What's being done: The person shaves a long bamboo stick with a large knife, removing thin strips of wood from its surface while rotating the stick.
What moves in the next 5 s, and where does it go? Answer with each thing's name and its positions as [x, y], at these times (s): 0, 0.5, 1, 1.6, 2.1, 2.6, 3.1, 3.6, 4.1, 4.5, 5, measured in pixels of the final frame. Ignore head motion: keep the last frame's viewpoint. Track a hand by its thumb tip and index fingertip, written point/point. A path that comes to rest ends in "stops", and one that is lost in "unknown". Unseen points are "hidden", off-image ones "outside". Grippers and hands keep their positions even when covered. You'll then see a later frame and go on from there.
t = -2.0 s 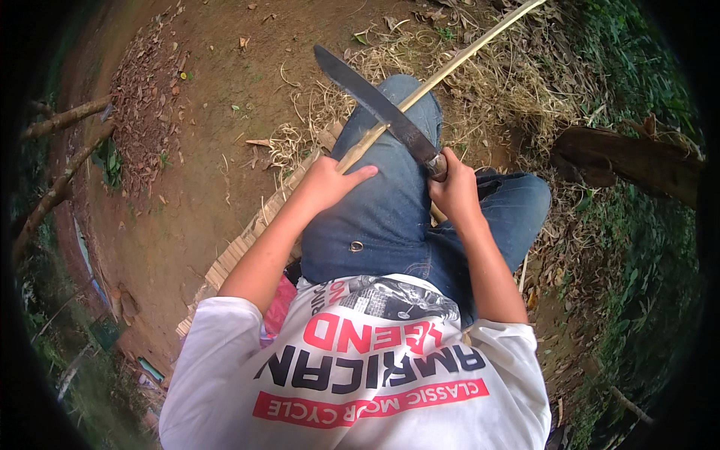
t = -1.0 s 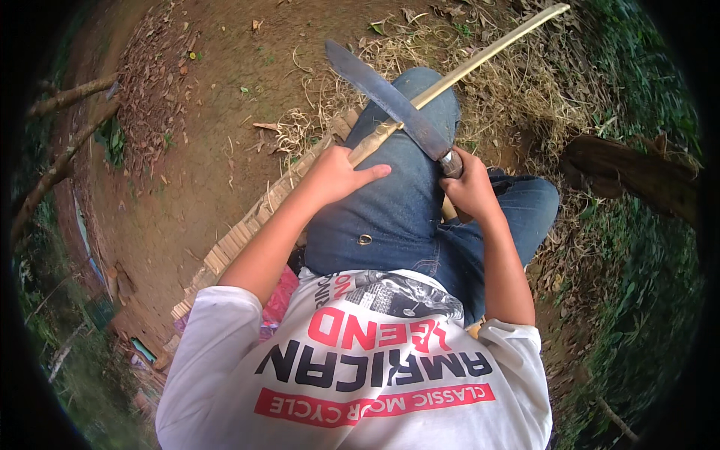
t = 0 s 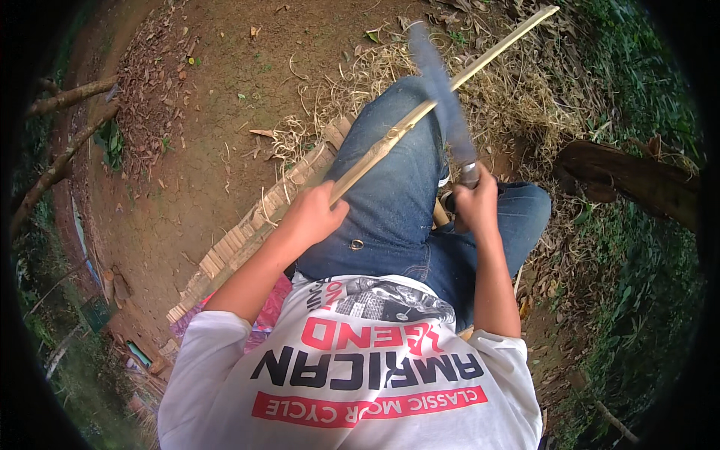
long bamboo stick: [428, 107] [436, 101] [437, 101] [426, 110] [430, 99] [459, 97] [471, 109] [465, 132] [469, 100] [463, 105] [458, 97]
large knife: [452, 117] [410, 120] [418, 126] [450, 117] [370, 160] [524, 170] [548, 205] [513, 178] [403, 147] [429, 140] [511, 98]
left hand: [341, 201]/[330, 199] [336, 197]/[329, 199] [339, 196]/[332, 198] [338, 196]/[331, 199] [338, 195]/[331, 198] [343, 188]/[327, 183] [314, 199]/[297, 185] [301, 183]/[296, 174] [313, 170]/[293, 184] [312, 176]/[292, 190] [315, 177]/[296, 190]
right hand: [459, 184]/[463, 172] [462, 189]/[462, 171] [443, 206]/[443, 193] [458, 189]/[460, 172] [435, 208]/[433, 187] [484, 224]/[492, 218] [496, 235]/[503, 241] [473, 231]/[487, 231] [416, 193]/[450, 179] [450, 176]/[484, 177] [517, 146]/[522, 169]

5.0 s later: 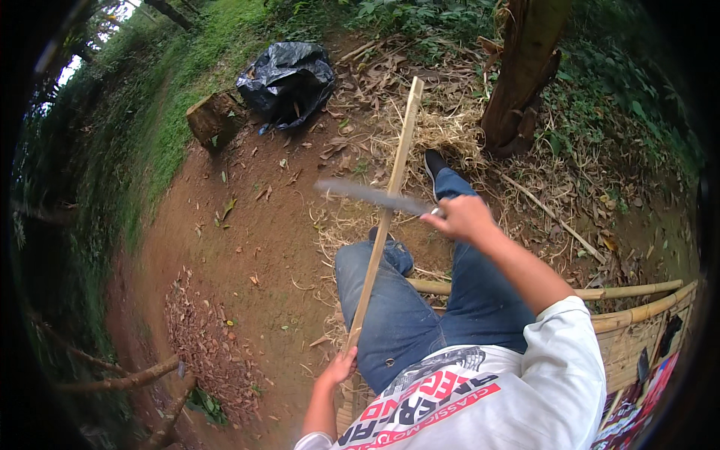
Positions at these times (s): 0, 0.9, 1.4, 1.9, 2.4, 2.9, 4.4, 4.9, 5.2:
long bamboo stick: [386, 220] [383, 209] [388, 212] [380, 225] [384, 224] [398, 228] [390, 224] [389, 226] [393, 232]
large knife: [389, 200] [372, 224] [403, 151] [382, 197] [368, 252] [427, 124] [368, 265] [386, 246] [431, 98]
right hand: [421, 221]/[449, 218] [401, 233]/[429, 218] [435, 170]/[461, 171] [413, 205]/[445, 198] [398, 260]/[430, 242] [455, 146]/[480, 153] [403, 262]/[427, 239] [423, 239]/[441, 212] [466, 126]/[491, 132]

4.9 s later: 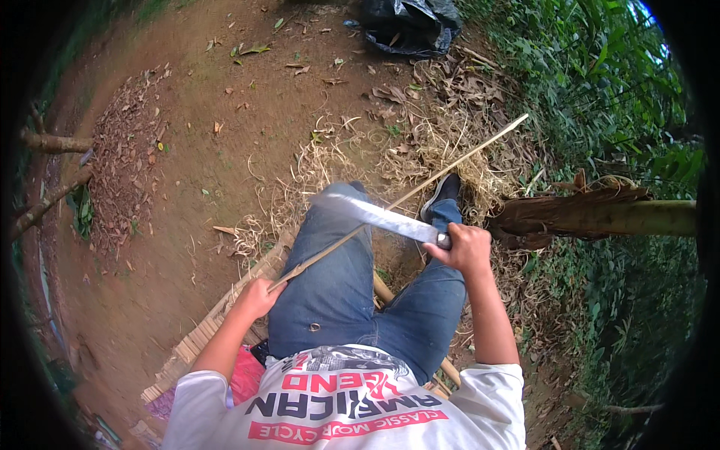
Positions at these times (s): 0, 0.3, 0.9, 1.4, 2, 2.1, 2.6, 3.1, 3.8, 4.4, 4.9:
long bamboo stick: [396, 204] [397, 213] [394, 185] [384, 191] [385, 185] [376, 195] [381, 194] [388, 195] [402, 201] [411, 192] [388, 179]
large knife: [390, 220] [528, 165] [379, 190] [413, 172] [404, 155] [380, 180] [387, 175] [407, 164] [491, 132] [508, 144] [358, 234]
left hand: [283, 285]/[273, 293] [281, 284]/[270, 291] [281, 284]/[269, 295] [284, 283]/[272, 295] [285, 282]/[273, 294] [285, 284]/[273, 294] [283, 282]/[268, 295] [281, 283]/[265, 294] [283, 280]/[266, 291] [283, 277]/[265, 287] [279, 270]/[263, 286]
right hand: [426, 245]/[456, 240] [528, 208]/[533, 227] [412, 216]/[439, 220] [441, 204]/[464, 211] [425, 196]/[443, 203] [417, 205]/[439, 207] [423, 197]/[446, 202] [445, 187]/[466, 196] [501, 166]/[514, 187] [520, 189]/[529, 205] [380, 278]/[392, 283]

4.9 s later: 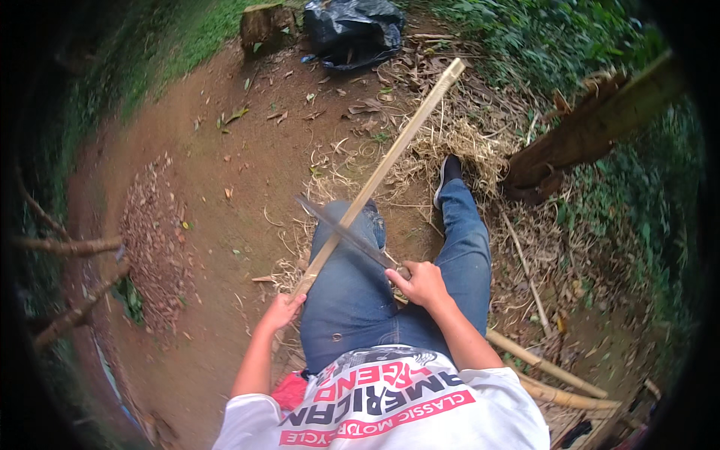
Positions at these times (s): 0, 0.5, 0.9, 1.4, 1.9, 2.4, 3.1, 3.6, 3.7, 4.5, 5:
long bamboo stick: [375, 182] [378, 218] [384, 224] [385, 232] [391, 230] [396, 229] [395, 215] [397, 216] [396, 223] [406, 222] [412, 215]
large knife: [357, 240] [358, 252] [355, 250] [345, 262] [394, 238] [361, 232] [366, 213] [362, 218] [391, 192] [387, 190] [400, 179]
left hand: [304, 295]/[295, 313] [302, 329]/[292, 343] [299, 328]/[289, 326] [301, 349]/[294, 358] [303, 352]/[301, 356] [299, 350]/[297, 352] [301, 350]/[298, 354] [304, 349]/[302, 353] [306, 348]/[304, 352] [312, 346]/[309, 351] [310, 343]/[303, 348]
right hand: [388, 272]/[406, 275] [387, 286]/[399, 289] [382, 282]/[398, 289] [378, 280]/[405, 277] [431, 253]/[457, 250] [396, 253]/[422, 252] [404, 226]/[431, 226] [402, 229]/[429, 223] [425, 204]/[450, 204] [424, 213]/[451, 206] [435, 203]/[462, 198]

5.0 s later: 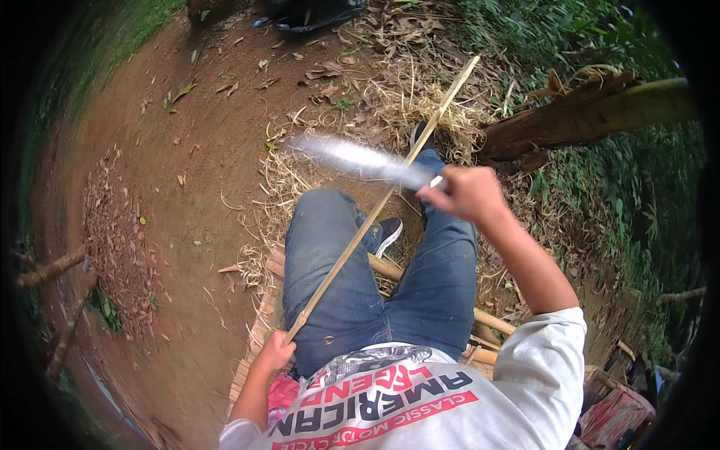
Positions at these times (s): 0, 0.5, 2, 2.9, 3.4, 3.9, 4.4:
long bamboo stick: [386, 196] [388, 199] [385, 175] [370, 157] [381, 201] [385, 224] [381, 236]
large knife: [379, 165] [387, 172] [470, 117] [455, 205] [469, 242] [402, 262] [429, 218]
left hand: [292, 345]/[286, 351] [290, 343]/[284, 347] [289, 336]/[283, 342] [304, 322]/[295, 313] [312, 337]/[297, 327] [312, 345]/[301, 333] [305, 326]/[294, 320]
right hand: [422, 195]/[450, 188] [431, 200]/[459, 190] [497, 157]/[516, 168] [429, 234]/[426, 252] [404, 302]/[408, 307] [391, 309]/[403, 314] [433, 245]/[421, 271]

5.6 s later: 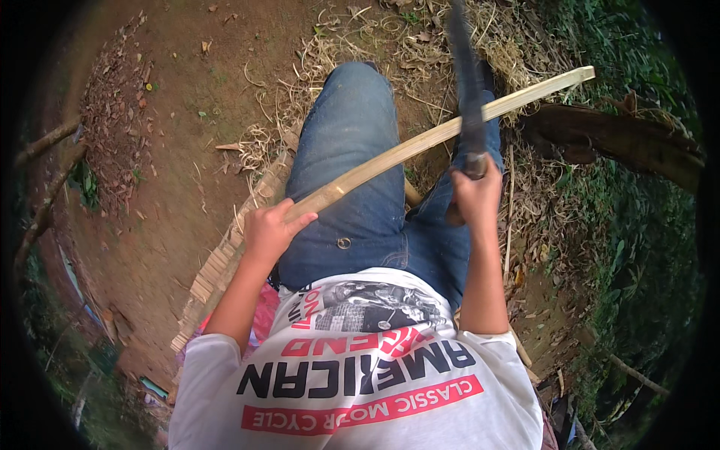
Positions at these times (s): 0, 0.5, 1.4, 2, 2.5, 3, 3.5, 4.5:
long bamboo stick: [428, 139] [428, 132] [415, 134] [413, 131] [416, 132] [429, 129] [428, 128] [422, 115]
large knife: [470, 107] [454, 118] [443, 137] [477, 136] [492, 131] [413, 145] [372, 189] [445, 110]
left hand: [315, 218]/[289, 208] [311, 216]/[283, 209] [304, 215]/[276, 215] [305, 216]/[278, 217] [309, 212]/[281, 215] [309, 214]/[280, 215] [309, 213]/[282, 213] [287, 221]/[282, 210]
right hand: [451, 174]/[460, 162] [456, 183]/[463, 168] [453, 199]/[461, 179] [468, 191]/[475, 177] [465, 195]/[473, 182] [440, 216]/[447, 193] [429, 234]/[434, 214] [458, 175]/[465, 161]

